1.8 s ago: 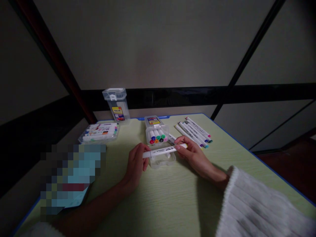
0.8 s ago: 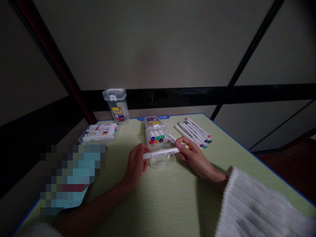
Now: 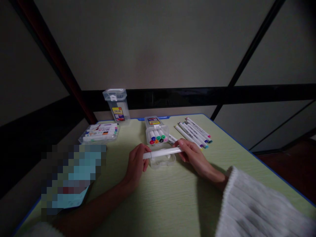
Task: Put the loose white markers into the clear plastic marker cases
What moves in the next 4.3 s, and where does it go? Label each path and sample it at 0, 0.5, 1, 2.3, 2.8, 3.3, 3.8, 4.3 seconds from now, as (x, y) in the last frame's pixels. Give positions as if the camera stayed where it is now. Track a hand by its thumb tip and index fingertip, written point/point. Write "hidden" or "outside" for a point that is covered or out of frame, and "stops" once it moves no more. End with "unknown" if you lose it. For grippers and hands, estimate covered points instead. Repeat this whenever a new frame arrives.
right hand: (176, 141)/(175, 150) (175, 143)/(176, 150) (175, 145)/(176, 146) (177, 143)/(178, 147) (176, 145)/(176, 143) (176, 142)/(176, 152) (176, 144)/(176, 148) (175, 145)/(175, 146)

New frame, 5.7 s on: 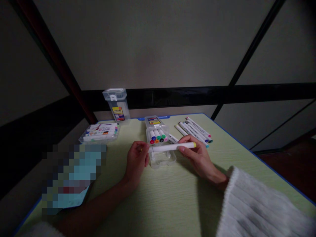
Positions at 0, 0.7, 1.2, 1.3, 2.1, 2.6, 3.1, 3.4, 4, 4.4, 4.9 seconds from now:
white marker with yellow ends: (171, 147) (176, 146) (181, 139) (181, 139) (178, 135) (172, 136) (169, 138) (167, 137) (158, 136) stops
left hand: (150, 143)/(147, 148) (151, 144)/(149, 147) (152, 146)/(151, 148) (153, 146)/(151, 148) (154, 147)/(152, 153) stops
right hand: (178, 147)/(180, 145) (190, 139)/(188, 141) (197, 134)/(196, 137) (197, 134)/(195, 136) (187, 141)/(184, 136) (182, 146)/(176, 137) (175, 152)/(177, 144) (174, 153)/(171, 141) (171, 156)/(170, 142) (172, 158)/(169, 145) (168, 164)/(164, 143)

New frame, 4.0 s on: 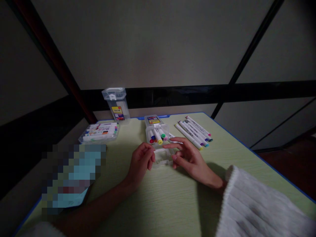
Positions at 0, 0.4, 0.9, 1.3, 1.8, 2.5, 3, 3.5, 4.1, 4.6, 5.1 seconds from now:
right hand: (171, 156)/(169, 141) (171, 157)/(168, 144) (168, 164)/(164, 142) (168, 162)/(164, 142) (173, 156)/(167, 143) (170, 152)/(171, 151) (165, 163)/(170, 164) (165, 158)/(173, 162) (165, 162)/(171, 157) (168, 156)/(171, 148) (167, 155)/(172, 147)

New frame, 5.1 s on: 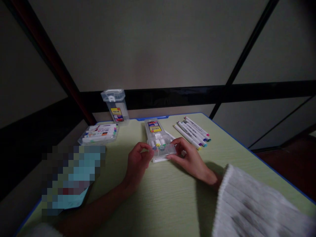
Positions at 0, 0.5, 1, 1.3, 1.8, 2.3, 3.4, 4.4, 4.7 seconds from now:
clear plastic marker case with hinged lid: (157, 137) (157, 137) (157, 137) (157, 138) (157, 138) (157, 139) (160, 144) stops
left hand: (155, 150)/(150, 151) (161, 156)/(150, 148) (156, 153)/(146, 139) (157, 152)/(148, 142) (155, 150)/(147, 145) (157, 151)/(147, 147) (160, 158)/(158, 150) (160, 158)/(160, 150) (160, 158)/(160, 148)
right hand: (166, 156)/(171, 147) (167, 154)/(171, 145) (167, 153)/(170, 137) (167, 153)/(169, 138) (168, 152)/(169, 140) (169, 150)/(169, 142) (169, 158)/(166, 148) (171, 159)/(163, 148) (171, 159)/(162, 149)

